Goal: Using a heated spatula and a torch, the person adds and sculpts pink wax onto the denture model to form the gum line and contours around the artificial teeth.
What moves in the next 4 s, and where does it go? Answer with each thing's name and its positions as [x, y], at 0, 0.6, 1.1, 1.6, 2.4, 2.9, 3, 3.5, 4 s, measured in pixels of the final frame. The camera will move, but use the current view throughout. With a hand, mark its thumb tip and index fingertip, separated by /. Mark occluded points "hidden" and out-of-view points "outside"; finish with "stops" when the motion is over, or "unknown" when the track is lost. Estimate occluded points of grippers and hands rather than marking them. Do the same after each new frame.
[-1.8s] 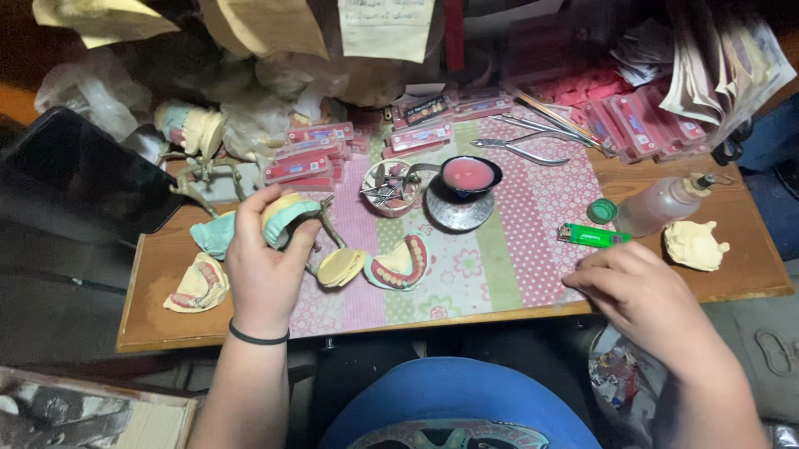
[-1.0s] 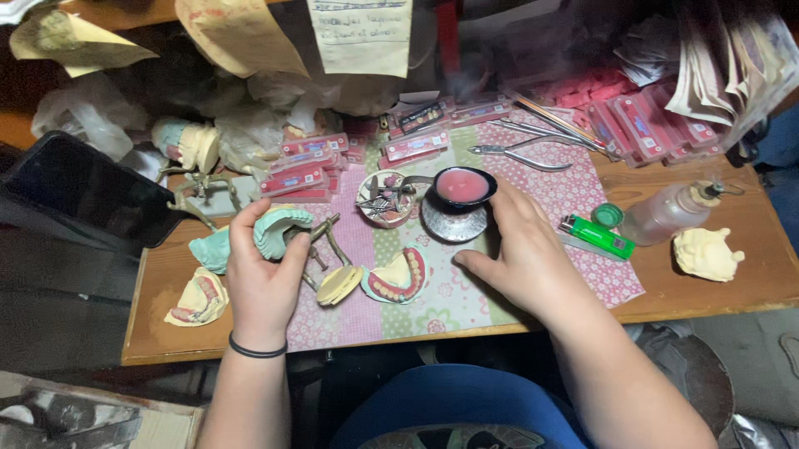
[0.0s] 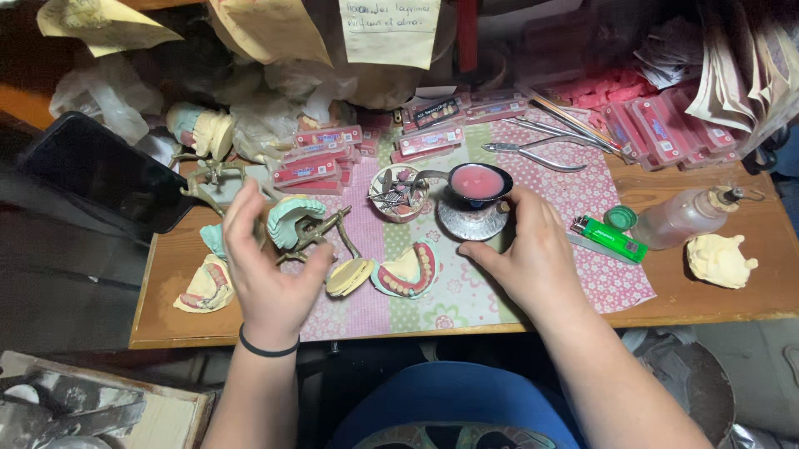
metal articulator with teal and yellow upper cast: [318, 239] [318, 239] [318, 239] [318, 239] [318, 239] [318, 239] [318, 239] [253, 293] [276, 297]
lower denture model with pink wax gums and full row of teeth: [406, 271] [406, 271] [406, 271] [406, 271] [436, 274] [428, 278] [427, 276] [439, 282] [376, 294]
small cup of dental burs: [398, 192] [414, 191] [417, 184] [417, 185] [399, 191] stops
left hand: [329, 243]/[255, 196] [416, 225]/[410, 162] [421, 218]/[403, 171] [424, 220]/[400, 149] [439, 293]/[437, 288] [299, 267]/[233, 228] [314, 258]/[247, 209] [306, 239]/[284, 219] [345, 244]/[327, 226]
right hand: [469, 251]/[506, 196] [472, 248]/[509, 191] [469, 238]/[506, 193] [468, 237]/[514, 182] [446, 304]/[441, 259] [431, 315]/[441, 256] [427, 310]/[443, 258] [436, 325]/[464, 261] [376, 328]/[387, 274]

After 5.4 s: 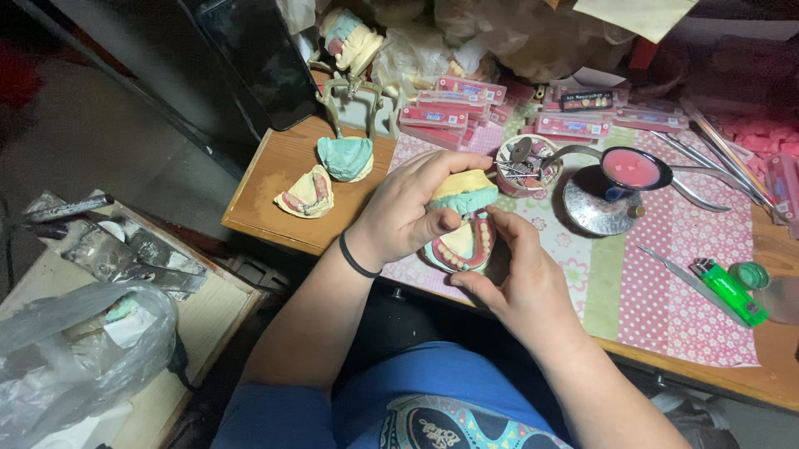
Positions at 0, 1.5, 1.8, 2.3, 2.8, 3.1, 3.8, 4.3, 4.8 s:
metal articulator with teal and yellow upper cast: [463, 200] [476, 241] [496, 255] [515, 259] [514, 270] [509, 276] [507, 277] [496, 253] [536, 221]
lower denture model with pink wax gums and full row of teeth: [461, 246] [479, 269] [487, 281] [487, 282] [498, 295] [496, 308] [495, 306] [486, 278] [480, 249]
left hand: [454, 229]/[486, 161] [470, 324]/[498, 240] [480, 314]/[500, 257] [512, 320]/[499, 220] [516, 340]/[501, 233] [489, 356]/[478, 243] [491, 350]/[480, 244] [501, 303]/[491, 220] [483, 276]/[488, 189]
right hand: [452, 279]/[497, 218] [455, 294]/[508, 211] [460, 309]/[509, 224] [485, 319]/[553, 239] [504, 340]/[570, 262] [488, 374]/[586, 304] [496, 366]/[586, 298] [515, 317]/[546, 262] [566, 292]/[566, 284]

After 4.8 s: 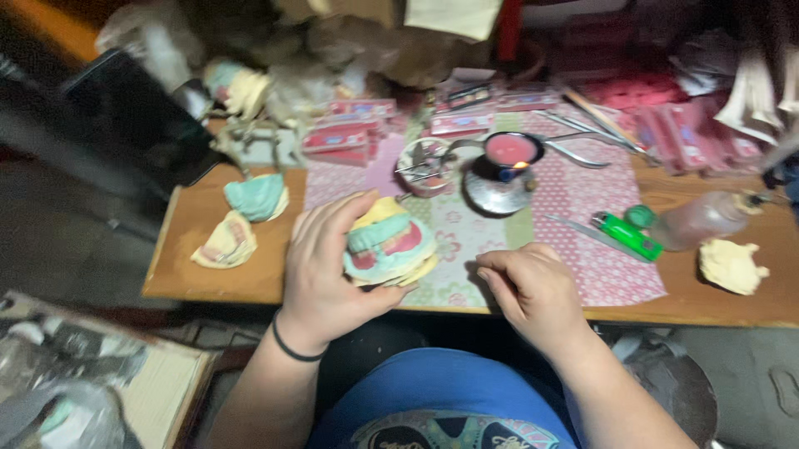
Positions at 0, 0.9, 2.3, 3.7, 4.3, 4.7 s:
metal articulator with teal and yellow upper cast: [385, 228] [407, 206] [452, 230] [458, 234] [466, 235] [465, 237]
lower denture model with pink wax gums and full row of teeth: [391, 256] [416, 231] [456, 258] [461, 260] [470, 265] [469, 265]
green lighter: [627, 236] [627, 236] [627, 236] [627, 236] [627, 236] [648, 220]
double-ended metal wax spatula: hidden hidden [563, 102] [590, 244] [582, 273] [597, 243]
flat metal scalpel: [593, 233] [593, 233] [593, 233] [593, 233] [593, 233] [597, 195]
left hand: [397, 282]/[372, 201] [439, 264]/[374, 184] [474, 290]/[434, 220] [476, 298]/[437, 227] stops
right hand: [482, 273]/[481, 265] [430, 332]/[456, 242] [587, 118]/[577, 117] [553, 234]/[547, 226] [556, 261]/[561, 247] [574, 244]/[588, 209]

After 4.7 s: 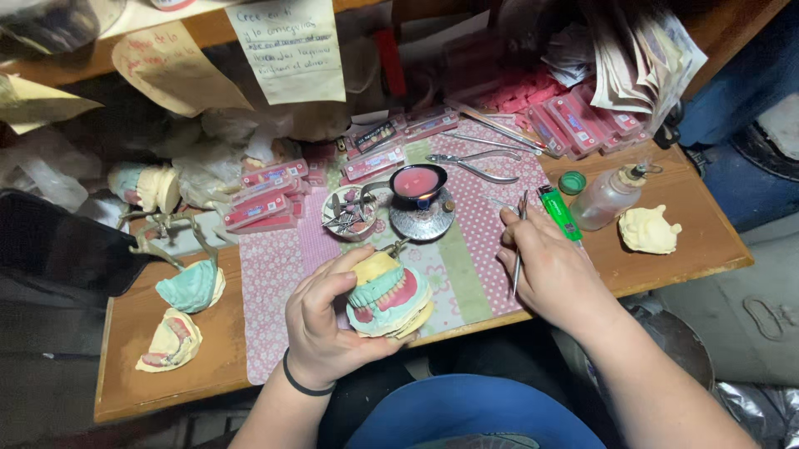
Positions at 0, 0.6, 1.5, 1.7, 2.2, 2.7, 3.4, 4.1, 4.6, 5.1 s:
metal articulator with teal and yellow upper cast: [381, 279] [377, 282] [370, 274] [371, 276] [372, 280] [368, 278] stops
lower denture model with pink wax gums and full row of teeth: [391, 306] [386, 306] [379, 298] [380, 300] stops
double-ended metal wax spatula: [519, 247] [484, 204] [489, 215] [494, 217] [491, 218] [488, 213] [480, 205] stops
flat metal scalpel: [502, 206] [526, 215] stops
left hand: [411, 339]/[352, 279] [410, 339]/[347, 280] [403, 329]/[347, 249] [405, 331]/[351, 247] [406, 335]/[363, 254] [396, 332]/[357, 252] [393, 336]/[354, 257] [392, 329]/[350, 254] stops
right hand: [500, 252]/[504, 218] [466, 192]/[447, 194] [469, 213]/[464, 208] [468, 215]/[461, 210] [473, 210]/[461, 208] [478, 207]/[467, 199] [484, 198]/[469, 195] [479, 198]/[472, 198] [487, 198]/[471, 194] [486, 197]/[472, 194]

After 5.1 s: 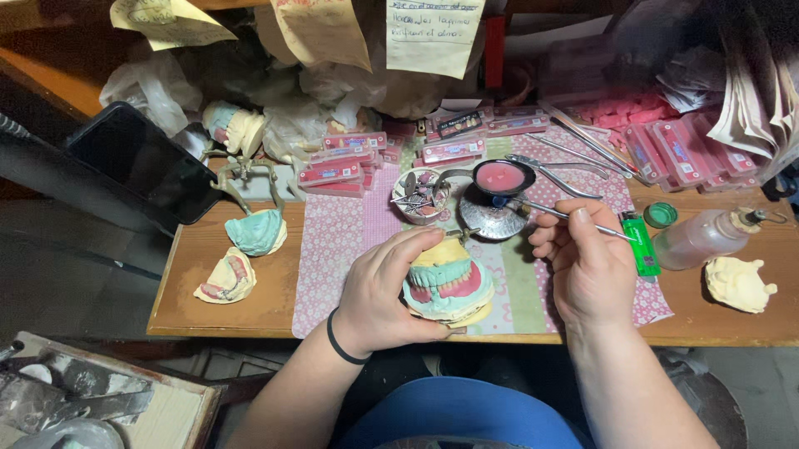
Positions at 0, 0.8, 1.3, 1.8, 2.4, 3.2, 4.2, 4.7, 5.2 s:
metal articulator with teal and yellow upper cast: [442, 264] [443, 266] [444, 268] [446, 275] [460, 278] [453, 273] [456, 260] stops
lower denture model with pink wax gums and full row of teeth: [447, 292] [448, 294] [449, 296] [449, 307] [460, 314] [455, 305] [460, 289] stops
double-ended metal wax spatula: [571, 218] [584, 209] [581, 210] [569, 298] [583, 334] [600, 346] [591, 250] [586, 309] [610, 208]
left hand: [451, 321]/[438, 235] [452, 319]/[437, 239] [459, 322]/[438, 240] [468, 349]/[445, 243] [483, 351]/[454, 244] [474, 344]/[449, 239] [474, 329]/[457, 230] [479, 344]/[464, 236] [467, 337]/[458, 235]
right hand: [579, 212]/[562, 205] [595, 198]/[579, 201] [596, 205]/[581, 203] [595, 299]/[568, 289] [598, 342]/[579, 326] [588, 351]/[577, 342] [622, 240]/[593, 242] [598, 315]/[584, 301] [628, 197]/[607, 200]

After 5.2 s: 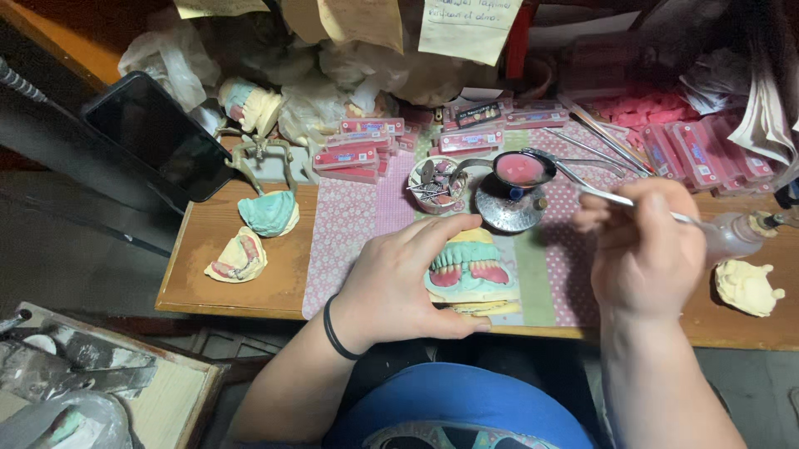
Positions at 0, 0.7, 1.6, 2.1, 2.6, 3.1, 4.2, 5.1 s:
double-ended metal wax spatula: [629, 203] [599, 193] [587, 314] [597, 326] [596, 195] [614, 207] [619, 272] [609, 221]
left hand: [480, 324]/[475, 222] [474, 325]/[472, 220] [478, 331]/[476, 224] [473, 323]/[472, 223] [466, 312]/[467, 215] stops
right hand: [648, 193]/[626, 195] [616, 181]/[596, 185] [602, 322]/[576, 311] [612, 335]/[589, 324] [623, 185]/[593, 186] [632, 197]/[605, 197] [644, 279]/[611, 269] [634, 212]/[604, 213]

